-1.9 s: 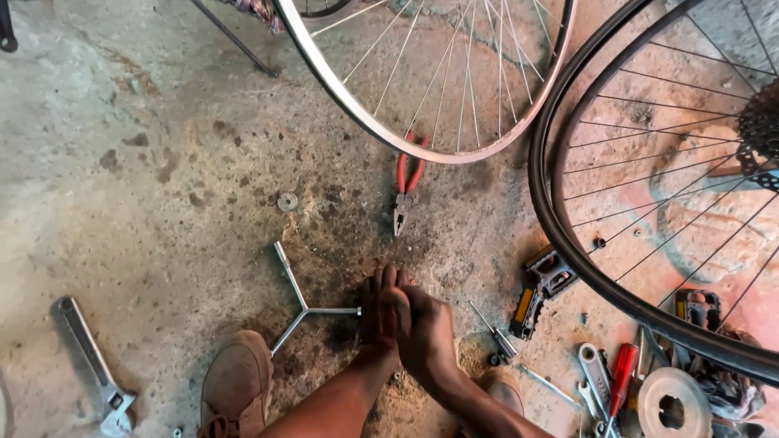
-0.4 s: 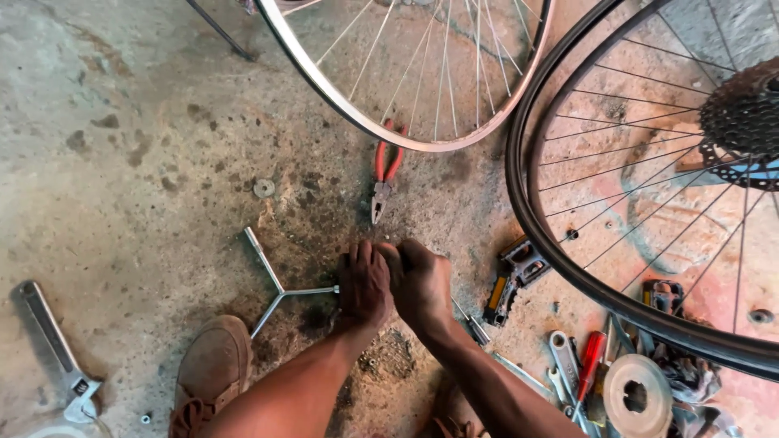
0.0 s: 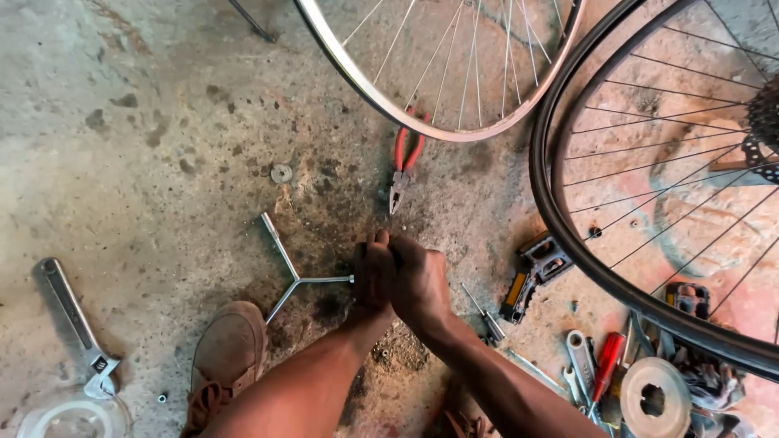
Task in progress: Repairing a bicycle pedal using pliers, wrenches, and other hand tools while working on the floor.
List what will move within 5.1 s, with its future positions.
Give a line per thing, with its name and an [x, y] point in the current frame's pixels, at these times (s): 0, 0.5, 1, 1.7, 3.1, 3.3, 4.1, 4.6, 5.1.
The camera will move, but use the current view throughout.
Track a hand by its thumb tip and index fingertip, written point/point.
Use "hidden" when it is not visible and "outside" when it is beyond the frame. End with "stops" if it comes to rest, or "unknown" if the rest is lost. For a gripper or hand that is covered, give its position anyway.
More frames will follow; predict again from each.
Y-shaped socket wrench: [297, 280] [297, 280] [297, 280] [297, 280] [297, 280] [297, 280] [294, 294] [681, 295] hidden
black pedal with orange reflectors: hidden hidden hidden hidden [295, 304] [202, 290] [187, 288] outside hidden
silver open-end wrench: hidden [410, 276] [420, 284] [424, 291] [248, 358] [157, 375] [133, 337] outside hidden
left hand: [397, 267]/[392, 265] [399, 252]/[392, 252] [399, 248]/[393, 247] [414, 267]/[404, 251] [293, 284]/[262, 286] [196, 269]/[186, 262] [154, 263]/[161, 258] unknown
right hand: [369, 243]/[383, 265] [418, 265]/[419, 267] [427, 296]/[413, 321] [428, 309]/[419, 330] [389, 302]/[373, 301] [360, 299]/[360, 308] [355, 306]/[353, 299] [695, 290]/[672, 255] unknown

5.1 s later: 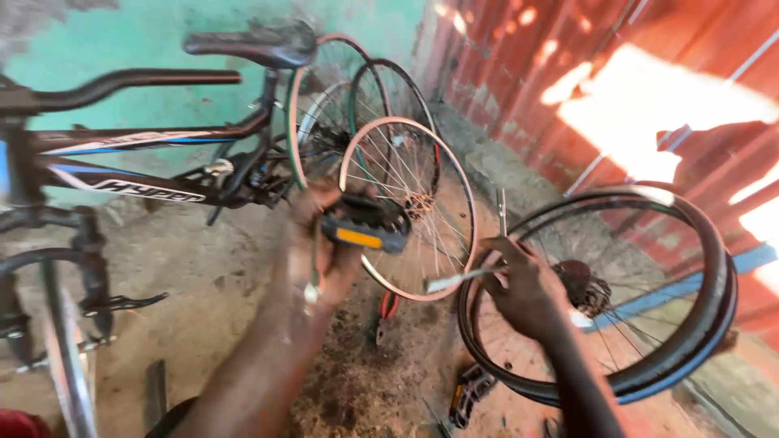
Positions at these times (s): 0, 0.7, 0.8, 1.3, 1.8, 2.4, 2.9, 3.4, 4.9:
Y-shaped socket wrench: [502, 266] [483, 270] [510, 280] [431, 288] [473, 278] [450, 281] [422, 286] [451, 291] [424, 316]
black pedal with orange reflectors: [365, 224] [356, 268] [355, 265] [391, 274] [421, 272] [405, 278] [365, 273] [321, 249] [336, 276]
silver open-end wrench: [316, 253] [329, 323] [321, 324] [342, 338] [346, 344] [347, 338] [348, 333] hidden hidden
left hand: [331, 190]/[326, 194] [361, 249]/[348, 236] [354, 246]/[343, 231] [381, 260]/[378, 221] [370, 248]/[390, 292] [360, 237]/[384, 267] [324, 235]/[355, 262] [273, 213]/[310, 241] [306, 221]/[312, 269]
right hand: [490, 275]/[482, 246] [476, 258]/[512, 259] [502, 252]/[532, 255] [430, 273]/[413, 282] [443, 277]/[456, 260] [413, 280]/[430, 261] [421, 280]/[409, 267] [446, 280]/[434, 287] [412, 306]/[414, 317]

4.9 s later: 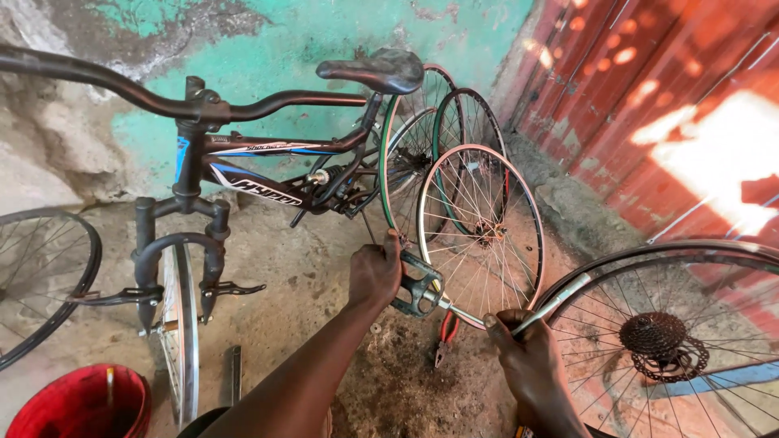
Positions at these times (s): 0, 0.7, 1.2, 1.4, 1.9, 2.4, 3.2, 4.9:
Y-shaped socket wrench: [505, 335] [501, 388] outside outside [441, 437] outside [437, 435] [430, 431]
black pedal with orange reflectors: [416, 285] [418, 353] [384, 402] [387, 396] [383, 402] [383, 402] [391, 398] hidden
silver open-end wrench: hidden [370, 393] [340, 435] [354, 414] [353, 414] [358, 403] hidden hidden
left hand: [393, 230]/[392, 276] [408, 328]/[391, 347] [366, 379]/[372, 383] [369, 377]/[372, 381] [362, 394]/[364, 388] [366, 386]/[366, 382] [410, 377]/[405, 369] [398, 386]/[392, 380]
right hand: [489, 323]/[490, 334] [484, 380]/[484, 389] [436, 436]/outside [436, 435]/outside [432, 431]/outside [434, 432]/outside [432, 427]/[429, 437] outside

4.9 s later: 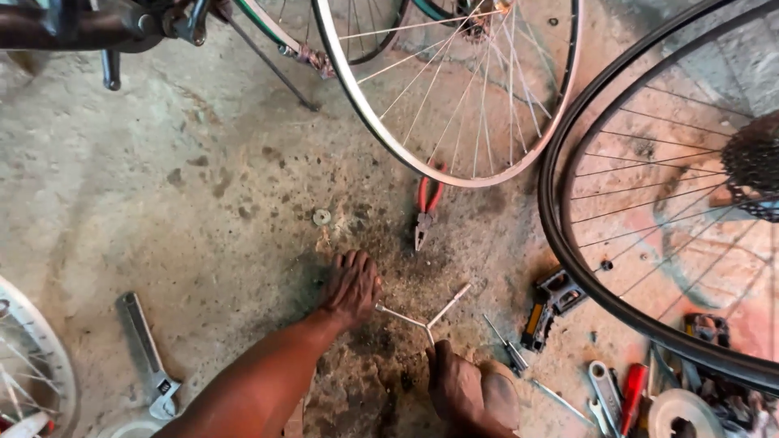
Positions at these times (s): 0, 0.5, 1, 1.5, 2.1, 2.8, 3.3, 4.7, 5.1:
Y-shaped socket wrench: [427, 326] [434, 315] [440, 318] [439, 325] [446, 332] [439, 335] [434, 333] [430, 314] [428, 311]
black pedal with orange reflectors: hidden hidden hidden hidden [366, 304] [367, 302] [365, 299] [350, 298] [349, 300]
silver open-end wrench: hidden hidden hidden hidden hidden hidden hidden [314, 306] [325, 337]
left hand: [377, 280]/[368, 272] [381, 271]/[374, 264] [383, 268]/[377, 267] [382, 273]/[375, 273] [382, 273]/[376, 283] [378, 269]/[379, 286] [375, 266]/[378, 282] [312, 322]/[306, 323] [315, 302]/[322, 277]
right hand: [429, 355]/[437, 362] [431, 352]/[436, 320] [424, 367]/[417, 334] [428, 352]/[444, 325] [442, 325]/[432, 335] [442, 327]/[428, 335] [437, 328]/[418, 329] [430, 300]/[424, 323] [429, 302]/[425, 323]

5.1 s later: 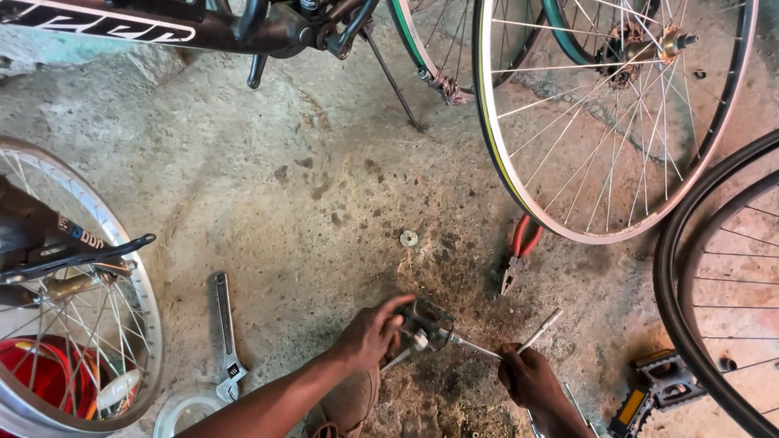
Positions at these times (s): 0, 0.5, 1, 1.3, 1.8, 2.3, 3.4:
Y-shaped socket wrench: [511, 356] [508, 355] [535, 365] stops
black pedal with orange reflectors: [427, 324] [421, 324] [435, 333] [456, 327] [465, 322] [466, 327] [437, 331]
silver open-end wrench: [402, 354] [417, 388] [431, 390] [429, 374] [424, 314] [434, 319] [398, 348]
left hand: [398, 317]/[409, 295] [403, 390]/[403, 378] [415, 379]/[416, 370] [404, 380]/[413, 363] [416, 320]/[416, 333] [426, 320]/[425, 339] [400, 328]/[407, 310]
right hand: [509, 346]/[501, 368] [499, 358]/[522, 361] [425, 353]/[442, 311] [451, 348]/[476, 314] [455, 338]/[483, 300] [447, 344]/[480, 304] [433, 358]/[448, 307]

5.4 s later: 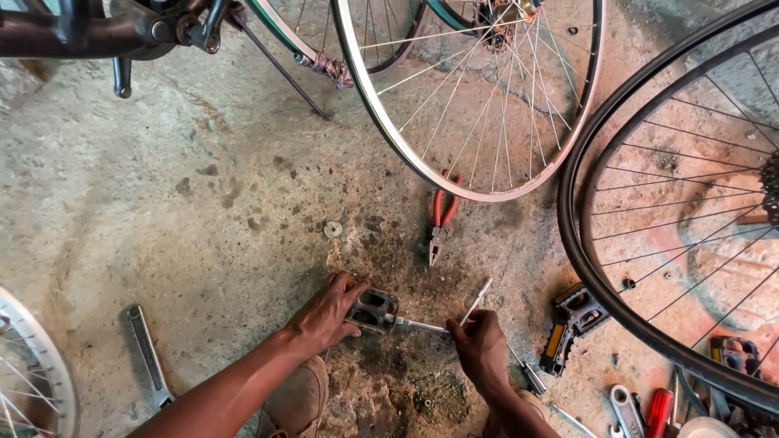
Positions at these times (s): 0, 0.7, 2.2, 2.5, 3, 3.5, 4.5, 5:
Y-shaped socket wrench: [455, 330] [455, 336] [476, 322] [488, 325] [488, 333] [481, 333] [436, 367] [429, 371]
black pedal with orange reflectors: [371, 310] [371, 308] [379, 292] [386, 295] [377, 300] [376, 298] [353, 318] [354, 318]
silver open-end wrench: hidden hidden hidden [340, 354] [347, 348] [354, 335] hidden hidden
left hand: [359, 324]/[368, 291] [360, 324]/[367, 284] [337, 266]/[348, 290] [348, 271]/[366, 283] [339, 268]/[346, 291] [342, 276]/[346, 291] [333, 287]/[345, 294] [332, 285]/[348, 300]
right hand: [452, 320]/[467, 321] [452, 323]/[448, 335] [458, 315]/[477, 324] [470, 317]/[490, 325] [461, 323]/[488, 338] [454, 322]/[482, 336] [431, 350]/[410, 362] [419, 355]/[400, 373]

